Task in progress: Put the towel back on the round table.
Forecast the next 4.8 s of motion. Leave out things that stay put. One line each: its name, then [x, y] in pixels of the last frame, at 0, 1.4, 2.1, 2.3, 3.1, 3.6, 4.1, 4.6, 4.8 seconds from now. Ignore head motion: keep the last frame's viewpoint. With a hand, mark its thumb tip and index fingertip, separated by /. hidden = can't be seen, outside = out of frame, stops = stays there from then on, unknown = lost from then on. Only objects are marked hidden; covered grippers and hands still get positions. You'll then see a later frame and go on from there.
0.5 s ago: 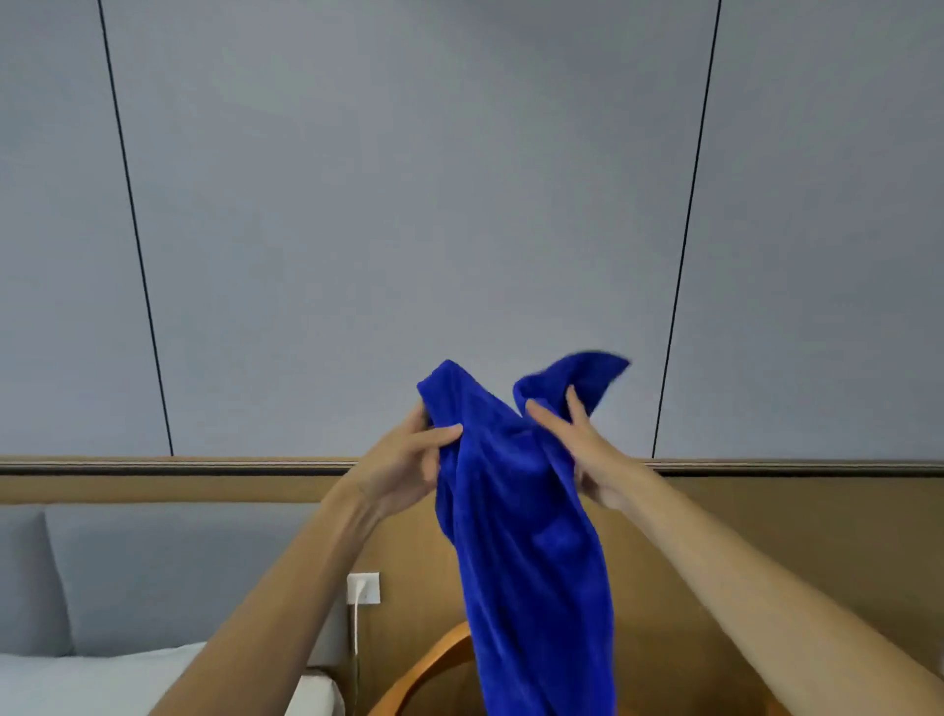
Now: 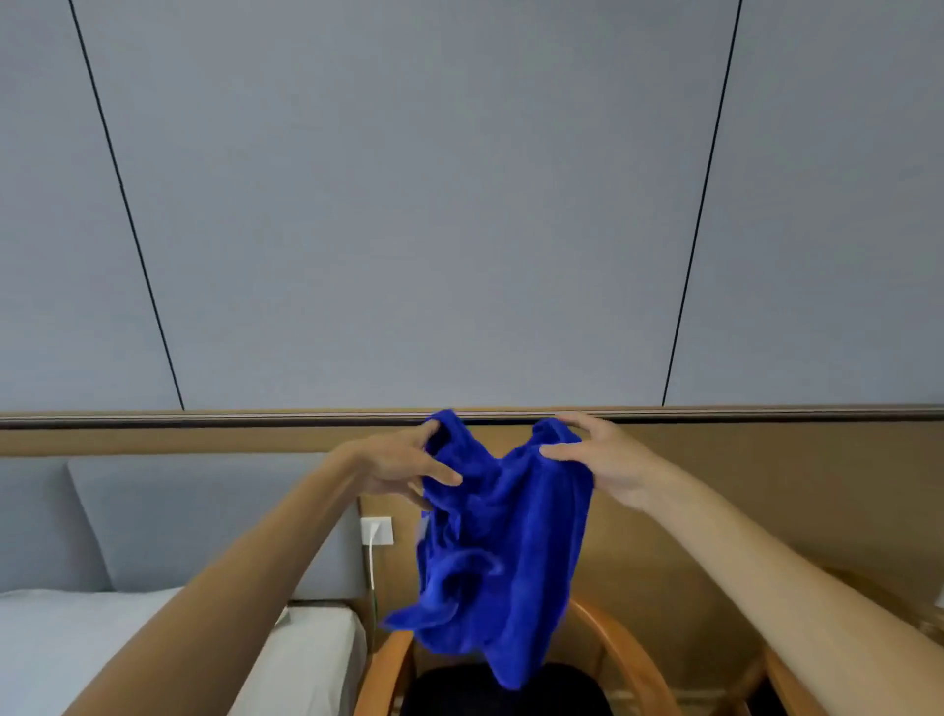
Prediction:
blue towel: [501, 546] [756, 610] outside hidden hidden hidden hidden hidden hidden
left hand: [460, 485]/[463, 449] [625, 447]/[630, 425] outside outside unknown
right hand: [538, 456]/[541, 420] outside outside outside unknown

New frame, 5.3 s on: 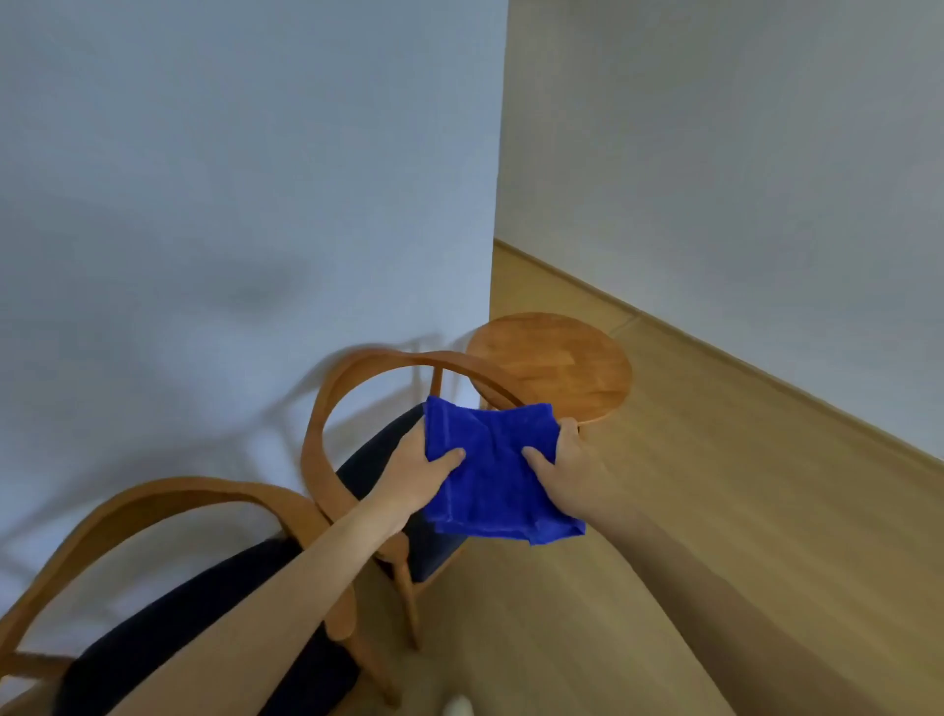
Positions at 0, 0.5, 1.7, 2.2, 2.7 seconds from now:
blue towel: [494, 472] [583, 381] [613, 307] [597, 296] [588, 310]
left hand: [470, 443]/[451, 417] [574, 354]/[576, 336] [601, 298]/[599, 289] [586, 291]/[580, 288] [575, 302]/[560, 303]
right hand: [528, 442]/[547, 436] [606, 363]/[616, 356] [622, 302]/[613, 293] [604, 292]/[594, 291] [597, 308]/[589, 306]

